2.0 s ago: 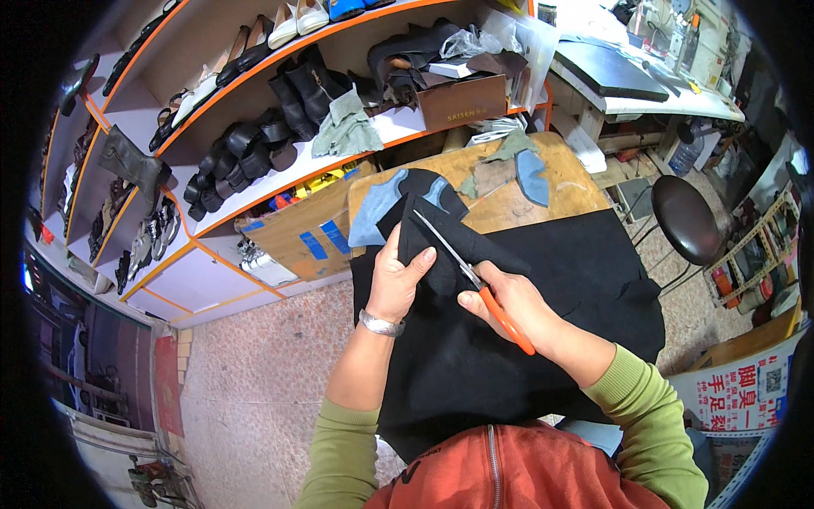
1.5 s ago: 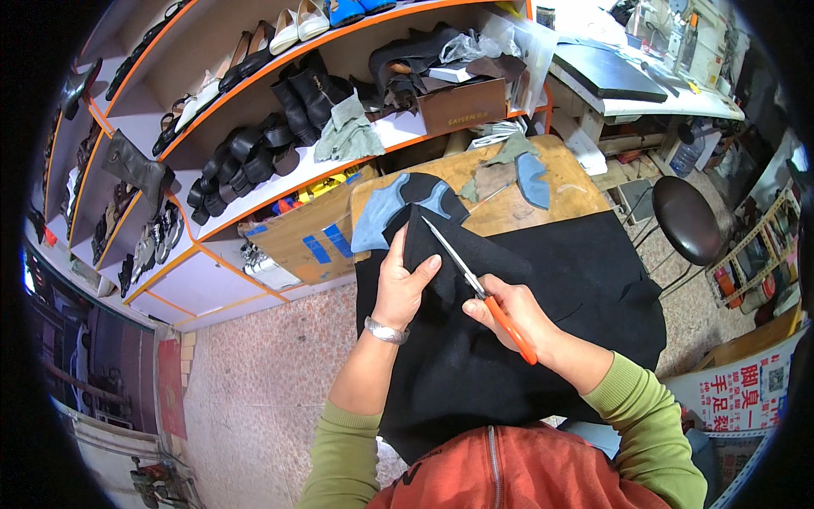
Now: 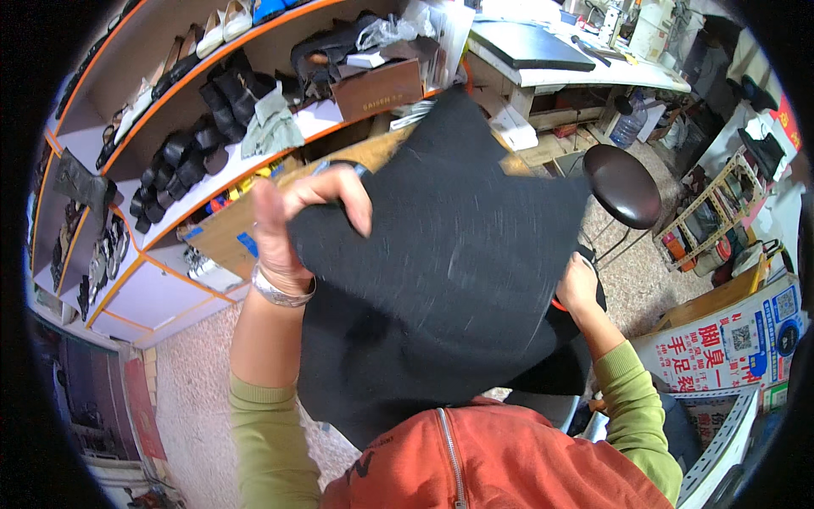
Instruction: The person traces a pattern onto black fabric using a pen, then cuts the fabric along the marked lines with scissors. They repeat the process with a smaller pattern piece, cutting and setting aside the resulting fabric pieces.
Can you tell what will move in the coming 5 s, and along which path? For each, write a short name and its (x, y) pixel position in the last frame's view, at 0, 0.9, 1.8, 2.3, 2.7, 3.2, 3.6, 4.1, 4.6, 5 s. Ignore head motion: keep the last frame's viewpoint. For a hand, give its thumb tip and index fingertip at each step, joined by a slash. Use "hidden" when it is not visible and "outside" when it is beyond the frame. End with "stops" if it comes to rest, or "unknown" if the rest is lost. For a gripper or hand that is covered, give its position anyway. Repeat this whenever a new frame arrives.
scissors with orange and grey handles: (560, 303) (551, 258) (557, 264) (498, 349) (491, 381) (469, 392) (473, 387) (462, 382) (469, 385) (450, 367)
large black fabric sheet: (445, 293) (449, 299) (447, 298) (437, 301) (426, 311) stops
black fabric piece with traced outline: hidden (415, 339) (421, 336) (359, 348) (353, 353) (353, 353) (364, 354) stops
left hand: (240, 192)/(357, 228) (336, 272)/(324, 241) (370, 338)/(343, 313) (322, 354)/(301, 318) (387, 409)/(384, 391) (394, 393)/(408, 383) (418, 363)/(433, 364) (420, 364)/(437, 365) (417, 364)/(433, 366) (418, 368)/(430, 370)
right hand: (550, 273)/(561, 247) (550, 277)/(560, 251) (557, 281)/(562, 254) (491, 374)/(495, 343) (487, 401)/(493, 391) (467, 403)/(476, 404) (470, 403)/(478, 395) (455, 397)/(468, 385) (458, 397)/(472, 396) (440, 374)/(458, 386)

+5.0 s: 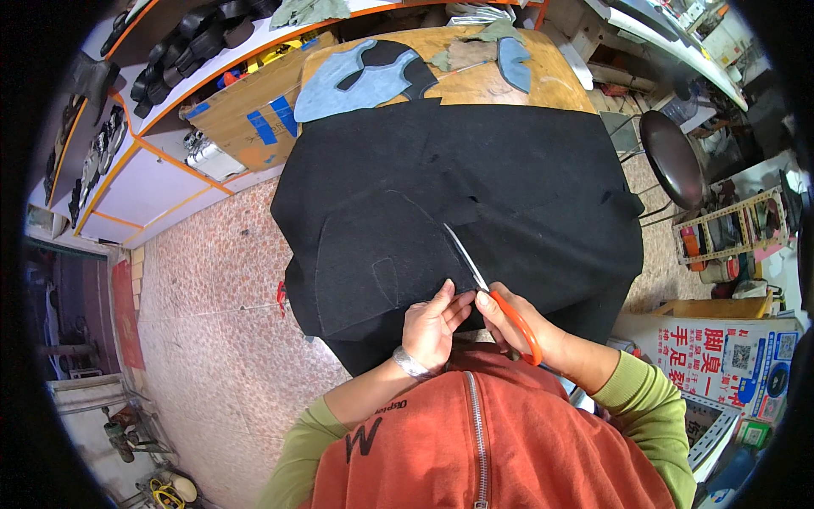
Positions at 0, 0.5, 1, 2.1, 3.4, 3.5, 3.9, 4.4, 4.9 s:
scissors with orange and grey handles: (485, 289) (484, 280) (477, 259) (431, 259) (495, 215) (517, 211) (544, 256) (506, 282) (478, 269)
large black fabric sheet: (468, 216) (465, 213) (463, 216) (460, 208) (490, 190) (492, 188) (479, 209) (503, 201) (527, 199)
black fabric piece with traced outline: (385, 257) (386, 259) (387, 260) (340, 263) (334, 226) (351, 233) (386, 272) (372, 256) (334, 235)
left hand: (445, 283)/(457, 289) (446, 286)/(457, 290) (447, 289)/(458, 293) (348, 313)/(331, 285) (311, 311)/(301, 203) (320, 326)/(317, 204) (349, 271)/(352, 252) (315, 239)/(312, 219) (265, 198)/(262, 173)
right hand: (476, 294)/(485, 314) (476, 284)/(491, 306) (464, 262)/(486, 285) (430, 266)/(434, 287) (505, 221)/(469, 233) (533, 217)/(489, 229) (555, 258)/(523, 270) (502, 303)/(485, 284) (467, 311)/(454, 252)

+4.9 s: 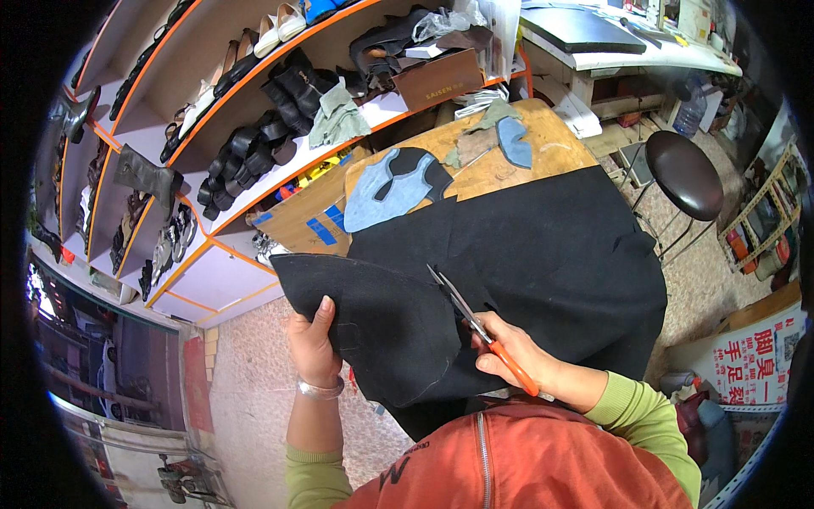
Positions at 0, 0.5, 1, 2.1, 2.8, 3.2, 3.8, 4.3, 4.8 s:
scissors with orange and grey handles: (485, 336) (484, 336) (490, 322) (465, 342) (465, 344) (465, 334) (467, 339) stops
black fabric piece with traced outline: (382, 321) (385, 320) (388, 321) (366, 309) (375, 314) (390, 319) (390, 318) (384, 319) (381, 316)
left hand: (326, 298)/(323, 281) (336, 297)/(337, 280) (337, 295)/(339, 278) (312, 305)/(311, 291) (325, 301)/(324, 285) (337, 305)/(340, 289) stops
right hand: (471, 368)/(470, 325) (473, 371)/(477, 323) (483, 343)/(489, 331) (467, 362)/(470, 346) (476, 366)/(469, 349) (477, 355)/(471, 340) (471, 357)/(473, 341) (476, 361)/(469, 343) (470, 360)/(469, 350)

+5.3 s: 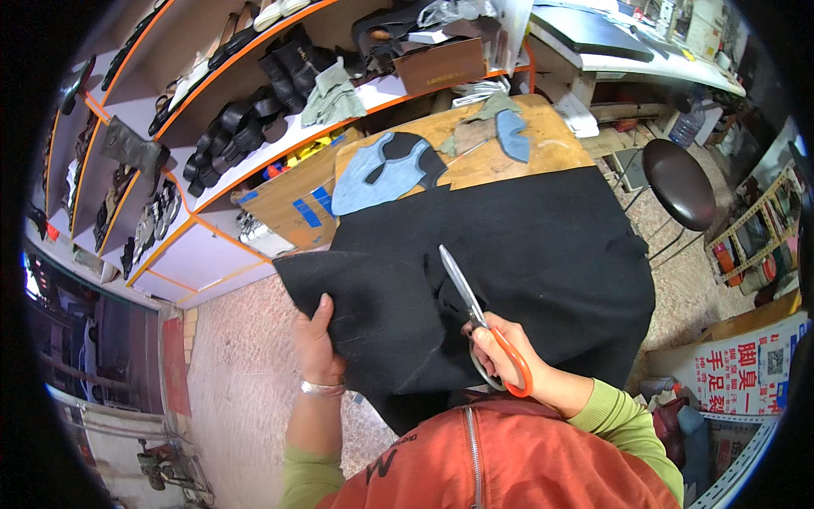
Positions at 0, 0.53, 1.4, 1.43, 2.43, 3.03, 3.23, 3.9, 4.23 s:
scissors with orange and grey handles: (480, 321) (605, 249) (601, 231) (602, 232) (593, 239) stops
black fabric piece with traced outline: (375, 312) (511, 173) (542, 197) (542, 197) (513, 177) (469, 151) stops
small black fabric scrap: hidden (462, 307) (275, 302) (273, 306) hidden hidden hidden hidden hidden
left hand: (327, 295)/(329, 280) (451, 195)/(433, 190) (289, 310)/(274, 299) (281, 325)/(261, 315) (413, 255)/(389, 235) (412, 254)/(388, 233) (410, 257)/(386, 235) (415, 251)/(391, 232) (411, 246)/(387, 227)
right hand: (472, 331)/(465, 339) (594, 267)/(612, 245) (603, 250)/(611, 230) (599, 246)/(607, 228) (528, 162)/(534, 150) (535, 163)/(542, 161) (563, 151)/(567, 152) (650, 179)/(654, 179) (641, 358)/(643, 362)

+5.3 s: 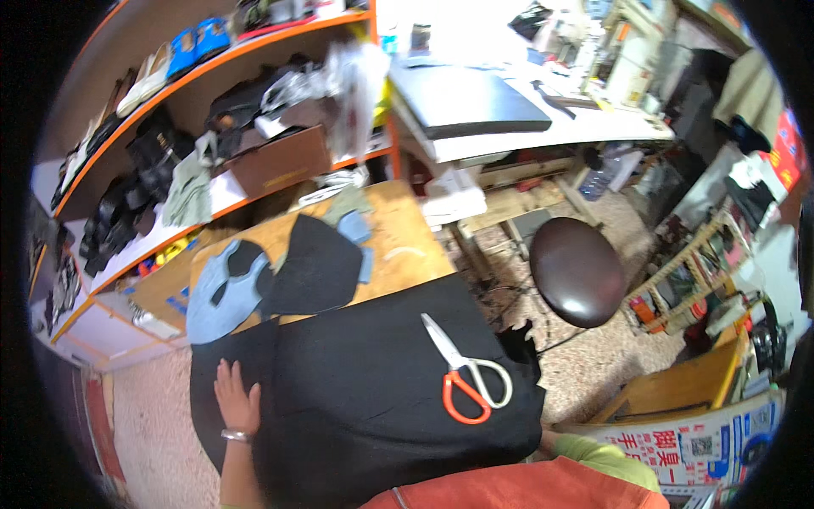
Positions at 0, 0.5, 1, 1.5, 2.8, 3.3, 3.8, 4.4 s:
scissors with orange and grey handles: (458, 363) (458, 363) (458, 363) (458, 363) (458, 363) (458, 363) (458, 363) (451, 320)
dark grey rectangular pattern piece: hidden hidden hidden hidden (358, 104) (305, 398) (314, 380) (311, 381)
small light blue U-shaped pattern piece: hidden hidden (508, 73) (500, 78) (398, 107) (337, 407) (346, 370) (346, 370)
left hand: (255, 388)/(233, 364) (251, 394)/(230, 368) (261, 392)/(236, 372) (260, 390)/(234, 368) (264, 384)/(238, 363) (264, 373)/(242, 356) (334, 395)/(314, 366) (313, 387)/(303, 374)
right hand: (518, 426)/(523, 431) (567, 102)/(567, 101) (520, 82)/(514, 76) (518, 80)/(515, 80) (396, 107)/(395, 94) (351, 393)/(337, 392) (391, 433)/(385, 404) (444, 364)/(444, 337)

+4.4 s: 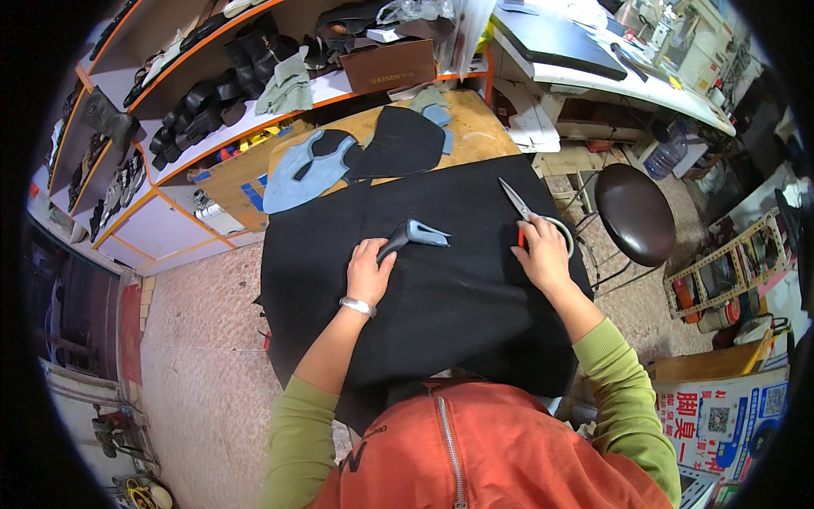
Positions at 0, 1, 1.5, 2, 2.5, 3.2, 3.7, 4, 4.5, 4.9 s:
large black fabric sheet: (420, 280) (416, 284) (420, 312) (432, 326) (445, 252) stops
dark grey rectangular pattern piece: (393, 243) (401, 261) (394, 269) (394, 269) hidden hidden hidden hidden (381, 283) (374, 286)
left hand: (390, 253)/(383, 240) (408, 301)/(396, 261) (344, 235)/(338, 211) (334, 269)/(341, 257) (411, 286)/(407, 252) (389, 274)/(389, 246) (384, 267)/(380, 252) (390, 264)/(384, 240) (401, 302)/(391, 264) (440, 300)/(433, 263)
right hand: (516, 252)/(520, 226) (453, 187)/(448, 176) (467, 232)/(460, 226) (468, 242)/(461, 224) (439, 305)/(428, 273) (442, 261)/(439, 255) (425, 239)/(423, 239) (447, 235)/(445, 230) (523, 246)/(521, 233) (550, 236)/(549, 215)

